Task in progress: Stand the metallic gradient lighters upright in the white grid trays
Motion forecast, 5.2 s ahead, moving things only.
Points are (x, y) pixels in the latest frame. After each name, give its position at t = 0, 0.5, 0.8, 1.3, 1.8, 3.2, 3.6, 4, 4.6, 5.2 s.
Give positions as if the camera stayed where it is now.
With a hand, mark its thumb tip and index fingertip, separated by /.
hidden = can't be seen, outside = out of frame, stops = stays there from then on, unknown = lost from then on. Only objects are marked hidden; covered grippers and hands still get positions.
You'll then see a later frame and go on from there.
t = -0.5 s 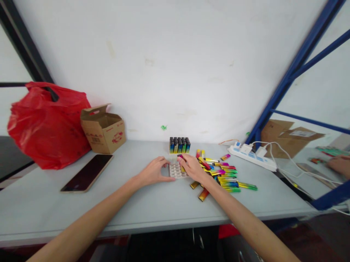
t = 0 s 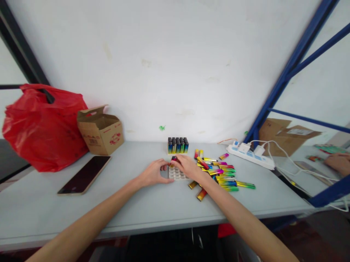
red-gold lighter: hidden hidden (201, 156) (194, 153) (187, 153) (174, 162) stops
silver-gold lighter: hidden hidden hidden hidden hidden (199, 151) (200, 149) (194, 145) (192, 151) (191, 153)
right hand: (171, 162)/(173, 164) (193, 154)/(193, 156) (197, 159)/(196, 159) (189, 147)/(191, 155) (180, 150)/(187, 160) (195, 151)/(196, 151) (200, 151)/(200, 148) (194, 146)/(193, 144) (190, 145)/(187, 146) (184, 150)/(190, 159)

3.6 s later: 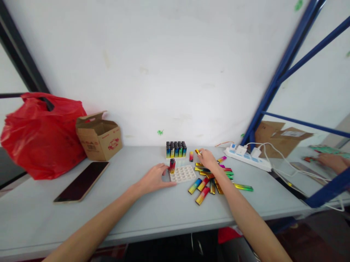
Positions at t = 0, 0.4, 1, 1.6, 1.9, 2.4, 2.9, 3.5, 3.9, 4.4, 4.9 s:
silver-gold lighter: (198, 152) (191, 148) (189, 155) (188, 156) (182, 161) (173, 170) stops
red-gold lighter: (191, 156) (191, 156) (191, 156) (191, 156) (191, 156) (191, 156) (191, 158) (191, 155) (191, 149) (190, 149) (188, 153)
right hand: (199, 155)/(198, 151) (192, 149)/(191, 147) (188, 149)/(185, 149) (182, 154)/(188, 163) (178, 159)/(181, 166) (172, 168)/(177, 172) (189, 154)/(188, 155) (194, 158)/(189, 153) (191, 151)/(193, 146) (190, 150)/(194, 143) (191, 150)/(194, 143)

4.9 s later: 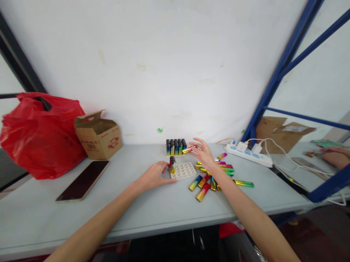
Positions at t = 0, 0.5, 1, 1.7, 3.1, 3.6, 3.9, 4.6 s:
red-gold lighter: (188, 150) (187, 154) (189, 152) (186, 155) (168, 166) stops
silver-gold lighter: hidden hidden hidden hidden (209, 159) (198, 148) (194, 150) (192, 156)
left hand: (177, 181)/(169, 172) (177, 181)/(170, 172) (177, 181)/(169, 172) (177, 180)/(171, 170) (172, 177)/(166, 168) stops
right hand: (191, 147)/(194, 140) (186, 152)/(186, 147) (184, 150)/(185, 156) (180, 153)/(183, 160) (214, 159)/(209, 154) (198, 149)/(196, 148) (192, 146)/(195, 151) (189, 148)/(194, 158)

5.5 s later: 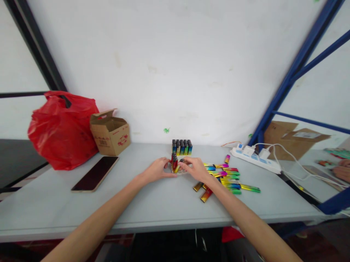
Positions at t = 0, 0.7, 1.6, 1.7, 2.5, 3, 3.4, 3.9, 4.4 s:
white grid tray: (183, 167) (183, 167) (183, 167) (183, 167) (183, 167) (184, 172) (185, 175) (185, 175) (183, 171)
silver-gold lighter: hidden (202, 163) (200, 153) (201, 155) (195, 158) (187, 162) (181, 162) (182, 162) (178, 161)
left hand: (178, 177)/(172, 167) (177, 176)/(171, 168) (178, 176)/(172, 168) (178, 176)/(172, 167) (178, 176)/(172, 167) (175, 178)/(170, 170) (175, 181)/(171, 174) (177, 183)/(172, 173) (176, 179)/(170, 170)
right hand: (179, 163)/(181, 168) (198, 158)/(195, 159) (195, 150)/(201, 157) (198, 148)/(199, 156) (191, 150)/(195, 162) (184, 158)/(185, 159) (180, 158)/(182, 158) (178, 166)/(177, 160) (210, 169)/(207, 164)

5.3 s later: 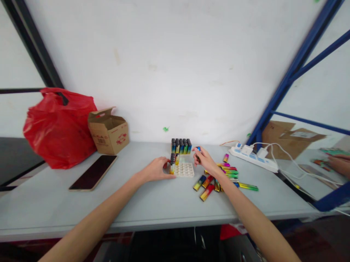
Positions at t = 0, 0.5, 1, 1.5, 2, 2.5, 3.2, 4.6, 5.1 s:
blue-gold lighter: (197, 154) (196, 156) (188, 162) (180, 162) stops
silver-gold lighter: hidden hidden hidden hidden hidden hidden hidden (219, 159) (217, 149)
magenta-gold lighter: (226, 158) (226, 158) (226, 158) (226, 158) (221, 158) (216, 158) (213, 158) (211, 154) (211, 154)
red-gold lighter: (208, 181) (208, 181) (208, 181) (208, 181) (208, 181) (208, 181) (202, 179) (203, 171) (203, 171)
green-gold lighter: (249, 187) (249, 187) (249, 187) (249, 187) (249, 187) (243, 185) (244, 182) hidden (237, 178)
right hand: (195, 149)/(193, 153) (191, 154)/(196, 161) (183, 158)/(187, 164) (178, 162)/(181, 164) (210, 154)/(207, 154) (216, 162)/(212, 159) (209, 173)/(207, 164) (220, 165)/(215, 158) (221, 149)/(220, 150)

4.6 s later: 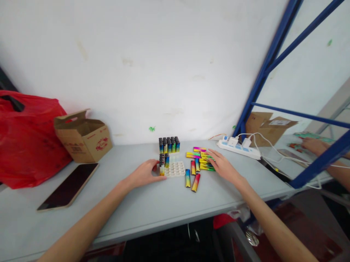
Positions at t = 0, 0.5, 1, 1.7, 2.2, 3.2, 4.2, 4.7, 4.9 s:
silver-gold lighter: (207, 154) (204, 144) (180, 150) (179, 157) (177, 158) (167, 165) stops
red-gold lighter: hidden (207, 155) (207, 155) (207, 155) (207, 155) (207, 155) (206, 153) (204, 142) (198, 138)
right hand: (208, 160)/(203, 153) (207, 144)/(207, 145) (177, 148)/(180, 155) (173, 155)/(181, 163) (173, 155)/(176, 162) (164, 168)/(171, 167) (209, 154)/(208, 154) (208, 137)/(206, 140) (199, 130)/(197, 136)

